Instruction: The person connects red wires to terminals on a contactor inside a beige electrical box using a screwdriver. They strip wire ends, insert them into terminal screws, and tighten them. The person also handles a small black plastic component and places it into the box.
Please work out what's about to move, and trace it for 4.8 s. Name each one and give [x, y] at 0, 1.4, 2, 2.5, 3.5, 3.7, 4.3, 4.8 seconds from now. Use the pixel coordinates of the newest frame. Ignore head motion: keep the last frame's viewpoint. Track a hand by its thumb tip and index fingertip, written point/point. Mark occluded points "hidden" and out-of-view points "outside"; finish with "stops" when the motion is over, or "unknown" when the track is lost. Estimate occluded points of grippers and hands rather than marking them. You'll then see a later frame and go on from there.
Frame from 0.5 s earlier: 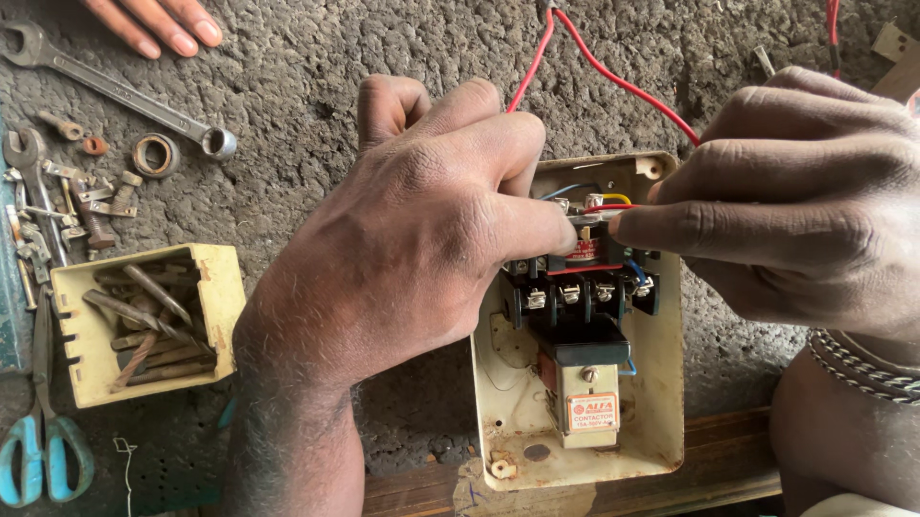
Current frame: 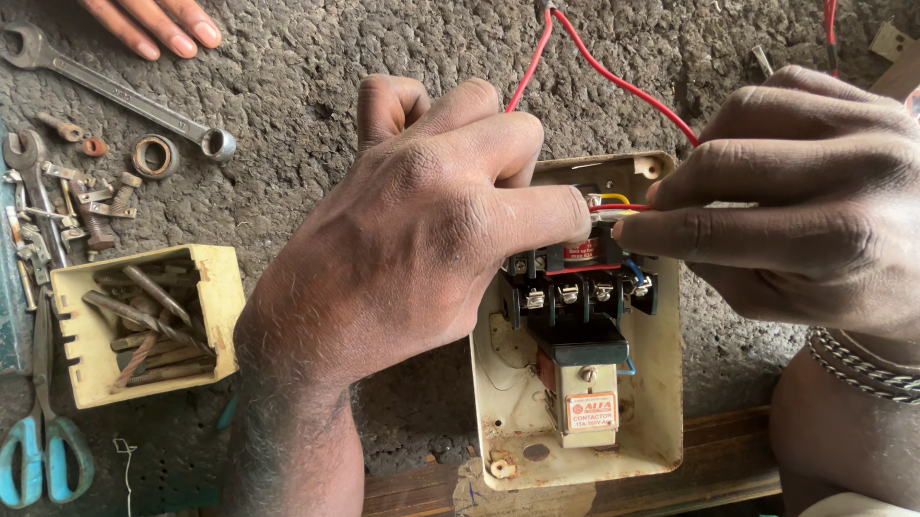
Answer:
red wire lead with orange plug: [589, 57] [585, 62] [582, 60] [586, 59] [586, 60] [588, 61] [589, 61] outside
left hand: [538, 208]/[568, 239] [542, 223]/[562, 251] [540, 233]/[555, 257] [530, 231]/[545, 261] [540, 228]/[571, 244] [537, 228]/[565, 248] [531, 233]/[549, 257] [495, 61]/[485, 50]
right hand: [666, 250]/[631, 236] [662, 248]/[623, 232] [660, 245]/[622, 230] [660, 240]/[625, 228] [671, 256]/[625, 241] [667, 250]/[629, 234] [663, 246]/[627, 227] [744, 90]/[764, 90]

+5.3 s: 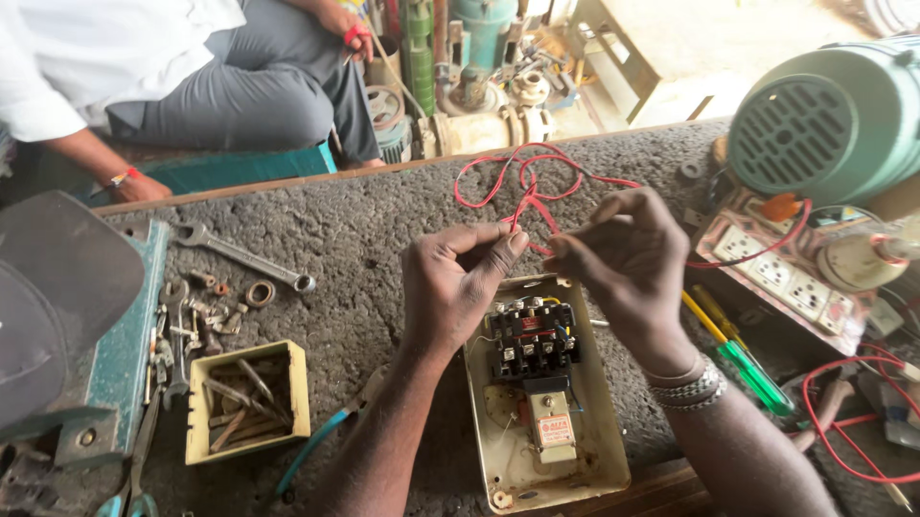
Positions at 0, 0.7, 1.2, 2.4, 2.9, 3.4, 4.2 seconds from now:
red wire lead with orange plug: [535, 180] [555, 189] [534, 185] [497, 238] hidden hidden outside
left hand: [516, 237]/[511, 230] [481, 230]/[488, 230] [465, 219]/[468, 222] [440, 215]/[451, 214] [466, 209]/[456, 179] [455, 231]/[445, 205] [466, 379]/[457, 349]
right hand: [566, 238]/[592, 218] [680, 230]/[684, 220] [772, 186]/[766, 180] [498, 249]/[490, 229] unknown

